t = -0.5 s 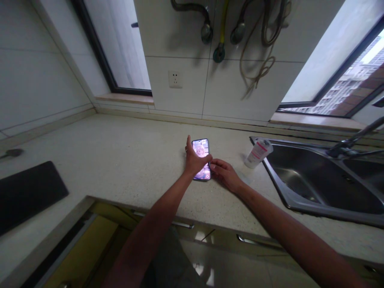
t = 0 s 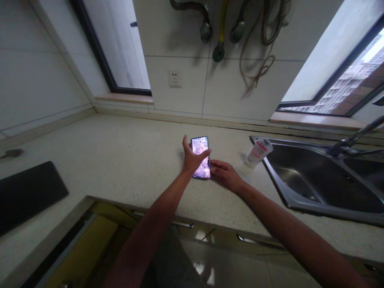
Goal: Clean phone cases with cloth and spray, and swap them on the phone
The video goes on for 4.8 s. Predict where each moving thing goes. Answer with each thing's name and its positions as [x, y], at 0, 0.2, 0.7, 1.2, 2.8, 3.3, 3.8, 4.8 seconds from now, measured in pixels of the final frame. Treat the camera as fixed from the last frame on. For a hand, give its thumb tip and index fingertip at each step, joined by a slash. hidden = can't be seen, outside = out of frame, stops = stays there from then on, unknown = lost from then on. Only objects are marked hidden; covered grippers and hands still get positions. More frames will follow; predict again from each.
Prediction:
black smartphone: [201, 158] [200, 158] [202, 159] [202, 159] [207, 147] [204, 150] [202, 151] [201, 157]
teal cartoon phone case: [201, 158] [201, 159] [203, 159] [202, 159] [211, 146] [205, 148] [203, 147] [202, 151]
left hand: [209, 150]/[185, 136] [202, 144]/[190, 138] [199, 140]/[197, 148] [197, 140]/[196, 147] [216, 161]/[206, 148] [213, 164]/[208, 152] [209, 166]/[208, 156] [205, 168]/[209, 162]
right hand: [210, 170]/[205, 163] [209, 176]/[205, 163] [208, 178]/[205, 164] [210, 177]/[205, 164] [212, 165]/[208, 157] [212, 167]/[207, 156] [210, 169]/[205, 152] [209, 169]/[204, 158]

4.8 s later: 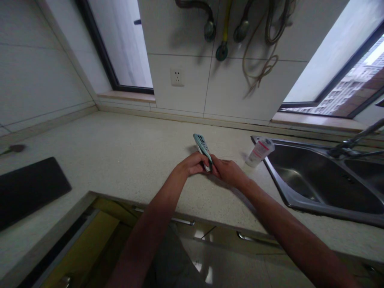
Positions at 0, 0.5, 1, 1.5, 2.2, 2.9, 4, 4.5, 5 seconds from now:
black smartphone: [203, 155] [203, 156] [205, 155] [204, 139] [195, 151] [194, 155] stops
teal cartoon phone case: [203, 150] [205, 149] [209, 151] [225, 144] [227, 149] [222, 152] [214, 166] [214, 170] [214, 170]
left hand: [207, 167]/[211, 160] [207, 164]/[212, 157] [207, 165]/[212, 157] [209, 144]/[203, 142] [199, 154]/[187, 151] [196, 153]/[186, 152] [216, 165]/[215, 163] [214, 164]/[212, 165] [218, 155]/[217, 150]
right hand: [211, 168]/[206, 157] [208, 168]/[208, 154] [215, 165]/[209, 157] [231, 149]/[231, 147] [241, 146]/[242, 144] [236, 149]/[238, 150] [232, 155]/[227, 151] [265, 141]/[280, 134] [256, 141]/[259, 140]

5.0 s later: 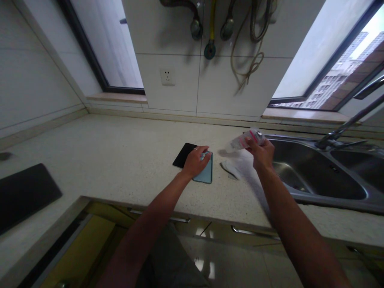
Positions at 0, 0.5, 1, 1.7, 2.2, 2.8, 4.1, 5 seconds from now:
clear cleaner bottle with pink label: [245, 141] [221, 148] [221, 154] [223, 154] [229, 149] [251, 145] [240, 147] [239, 148]
small pale cleaning cloth: [232, 170] [232, 170] [232, 170] [232, 170] [232, 170] [232, 170] [215, 162] [218, 168]
left hand: [210, 153]/[209, 148] [209, 147]/[209, 150] [206, 146]/[207, 151] [205, 148]/[208, 155] [200, 143]/[206, 150] [229, 162]/[221, 164] [214, 155]/[216, 154] [216, 161]/[218, 157]
right hand: [246, 137]/[249, 137] [228, 145]/[229, 145] [229, 152]/[227, 152] [232, 148]/[229, 152] [240, 143]/[237, 147] [264, 140]/[257, 141] [235, 150]/[242, 138] [232, 151]/[239, 141]

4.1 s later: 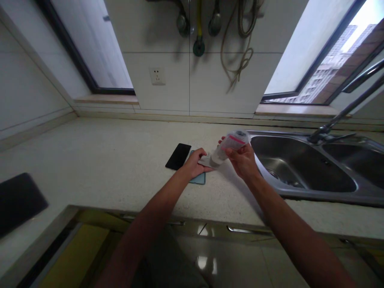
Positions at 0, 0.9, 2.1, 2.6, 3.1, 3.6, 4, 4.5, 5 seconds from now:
clear cleaner bottle with pink label: [230, 147] [229, 147] [236, 143] [235, 144] [247, 143] [243, 145] stops
small pale cleaning cloth: [208, 162] [210, 168] [205, 167] [204, 169] [198, 159] [197, 158] [202, 162] [213, 163] [213, 163]
left hand: [207, 155]/[209, 154] [209, 162]/[210, 157] [208, 160]/[218, 157] [209, 162]/[217, 158] [199, 151]/[201, 145] [197, 149]/[197, 142] [203, 154]/[204, 145] [197, 147]/[199, 142] [193, 158]/[192, 158]
right hand: [226, 150]/[233, 137] [223, 151]/[231, 140] [232, 142]/[240, 136] [225, 148]/[237, 139] [236, 144]/[248, 140] [242, 143]/[255, 134] [208, 155]/[213, 151] [216, 153]/[217, 154] unknown

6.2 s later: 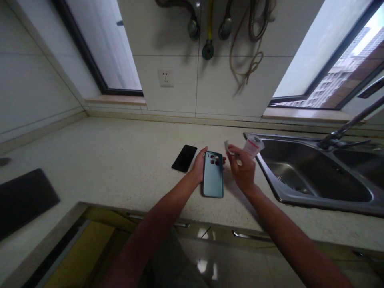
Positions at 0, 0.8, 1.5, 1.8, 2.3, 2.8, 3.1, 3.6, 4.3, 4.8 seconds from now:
teal cartoon phone case: [213, 174] [201, 162] [208, 170] [214, 179] [214, 177] [219, 184] [217, 180] [208, 170] [214, 179] [211, 174]
small pale cleaning cloth: [230, 150] [201, 177] [212, 167] [217, 168] [214, 164] [216, 163] [212, 161] [209, 186] [218, 166] [229, 157]
left hand: [208, 148]/[220, 154] [188, 142]/[200, 144] [200, 145]/[211, 148] [210, 150]/[221, 155] [207, 150]/[218, 155] [214, 152]/[223, 163] [209, 148]/[222, 157] [197, 143]/[211, 151] [210, 148]/[221, 158] [210, 147]/[220, 154]
right hand: [228, 155]/[227, 152] [204, 190]/[195, 180] [213, 168]/[213, 169] [217, 162]/[217, 165] [217, 167]/[213, 166] [217, 163]/[211, 162] [214, 167]/[206, 166] [213, 188]/[211, 193] [221, 162]/[219, 164] [234, 152]/[237, 156]

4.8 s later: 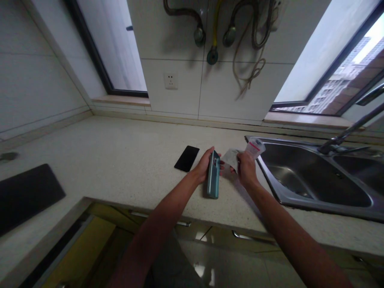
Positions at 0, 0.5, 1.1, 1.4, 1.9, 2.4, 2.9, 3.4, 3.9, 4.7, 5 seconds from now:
teal cartoon phone case: [214, 174] [217, 169] [214, 166] [212, 169] [211, 171] [211, 170] [208, 165] [210, 169] [212, 177] [210, 168] [211, 172]
small pale cleaning cloth: [231, 158] [228, 169] [227, 160] [229, 153] [214, 157] [207, 161] [201, 187] [223, 151] [212, 153] [201, 167] [206, 158]
left hand: [212, 148]/[222, 155] [217, 148]/[214, 150] [208, 151]/[216, 145] [210, 149]/[218, 149] [206, 144]/[221, 151] [204, 144]/[221, 151] [198, 143]/[215, 149] [204, 143]/[220, 150] [204, 146]/[223, 151] [203, 146]/[221, 147] [207, 144]/[222, 147]
right hand: [236, 154]/[239, 158] [219, 158]/[219, 163] [221, 157]/[220, 158] [229, 154]/[228, 148] [217, 166]/[212, 162] [208, 177]/[201, 166] [206, 196]/[207, 198] [224, 159]/[220, 151] [206, 176]/[205, 156] [208, 180]/[197, 173] [210, 172]/[204, 157]

